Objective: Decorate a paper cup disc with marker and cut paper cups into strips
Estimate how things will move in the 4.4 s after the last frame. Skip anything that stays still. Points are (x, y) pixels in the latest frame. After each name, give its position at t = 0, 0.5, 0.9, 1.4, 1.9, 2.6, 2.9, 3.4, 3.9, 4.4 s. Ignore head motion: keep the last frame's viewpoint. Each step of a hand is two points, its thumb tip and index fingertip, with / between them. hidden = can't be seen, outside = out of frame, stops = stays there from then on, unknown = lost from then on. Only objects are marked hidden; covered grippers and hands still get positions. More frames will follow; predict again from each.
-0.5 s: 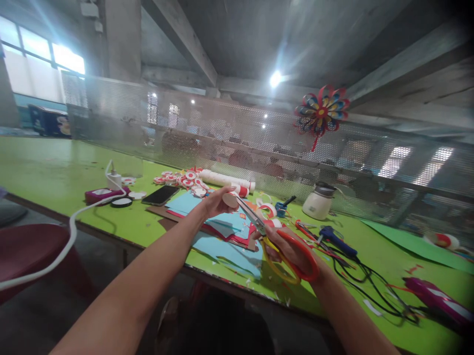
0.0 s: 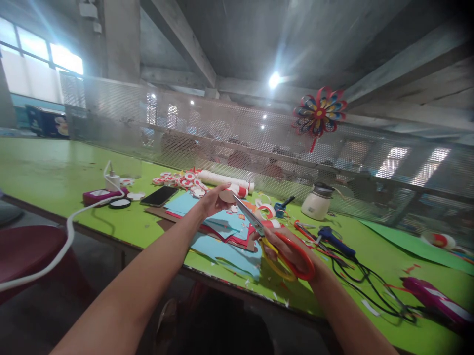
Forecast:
scissors with red and yellow handles: (273, 242) (271, 237) (270, 236) (270, 236) (268, 231) stops
small paper cup disc: (227, 196) (233, 195) (235, 194) (240, 193) (237, 192) (234, 190) (236, 191) (237, 192) stops
left hand: (232, 185)/(235, 192) (233, 187)/(240, 190) (234, 188)/(241, 188) (240, 198)/(243, 185) (242, 202)/(241, 184) (241, 200)/(238, 184) (241, 200)/(239, 185) (242, 200)/(240, 186) (244, 200)/(242, 185) (246, 200)/(243, 185)
right hand: (264, 230)/(253, 242) (265, 229)/(263, 248) (261, 228)/(266, 246) (255, 232)/(256, 230) (258, 231)/(262, 228) (257, 232)/(263, 227) (256, 231)/(264, 227) (254, 231)/(263, 230) (255, 231)/(263, 228) (260, 232)/(263, 228)

